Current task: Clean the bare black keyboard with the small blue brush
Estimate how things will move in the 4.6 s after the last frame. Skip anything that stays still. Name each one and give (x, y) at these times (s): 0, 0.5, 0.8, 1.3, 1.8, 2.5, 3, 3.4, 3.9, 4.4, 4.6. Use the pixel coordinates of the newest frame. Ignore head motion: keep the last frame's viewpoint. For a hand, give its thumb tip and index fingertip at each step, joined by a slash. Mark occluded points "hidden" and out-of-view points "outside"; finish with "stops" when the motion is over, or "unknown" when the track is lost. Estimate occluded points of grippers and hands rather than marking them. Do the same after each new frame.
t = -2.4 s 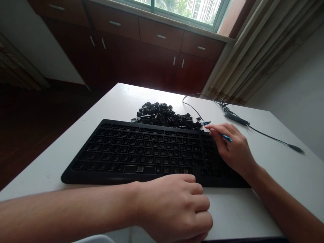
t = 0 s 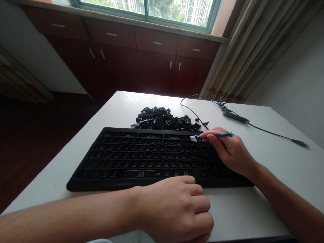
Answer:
small blue brush with white bristles: (212, 136) (208, 137) (212, 134) (207, 147) (207, 145) (205, 151) (208, 142) (200, 126) (186, 120) (189, 132) (192, 118)
left hand: (213, 236)/(196, 224) (212, 237)/(196, 225) (211, 236)/(195, 225) (211, 237)/(196, 226) (210, 238)/(196, 226) (211, 237)/(197, 225) (212, 238)/(195, 225) (203, 233)/(199, 224) (203, 234)/(200, 225) (208, 234)/(198, 223) (209, 236)/(195, 223)
right hand: (209, 139)/(201, 137) (207, 139)/(200, 137) (210, 136)/(204, 133) (207, 147)/(198, 150) (207, 146)/(195, 147) (206, 152)/(194, 155) (207, 145)/(197, 139) (197, 126)/(196, 130) (179, 126)/(191, 130) (182, 130)/(194, 137) (185, 120)/(198, 128)

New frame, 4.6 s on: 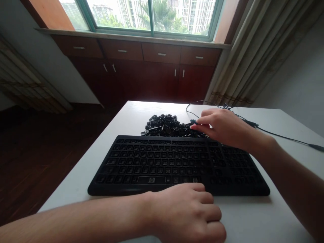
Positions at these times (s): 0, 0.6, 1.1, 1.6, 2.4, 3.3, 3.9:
small blue brush with white bristles: (198, 126) (205, 137) (214, 138) (216, 135) (218, 132) (213, 135) hidden
left hand: outside/(206, 233) outside/(207, 235) (192, 134)/(184, 135) (180, 143)/(168, 144) stops
right hand: (192, 128)/(205, 134) (203, 140)/(203, 140) (213, 136)/(216, 138) unknown

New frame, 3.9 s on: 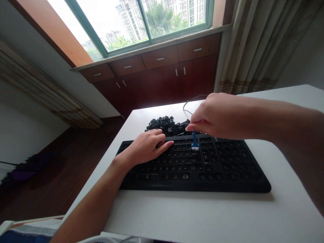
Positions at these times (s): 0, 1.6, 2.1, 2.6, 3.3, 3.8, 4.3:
small blue brush with white bristles: hidden (190, 138) (194, 136) (198, 134) (185, 139) (197, 135) (186, 137)

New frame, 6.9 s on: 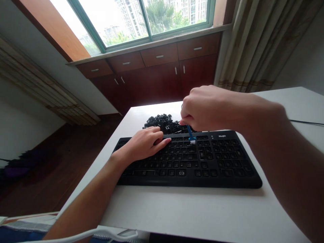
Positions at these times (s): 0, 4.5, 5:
small blue brush with white bristles: (189, 130) (190, 125) (188, 112)
right hand: (185, 124)/(192, 124) (189, 126)/(192, 124) (189, 117)/(193, 115)

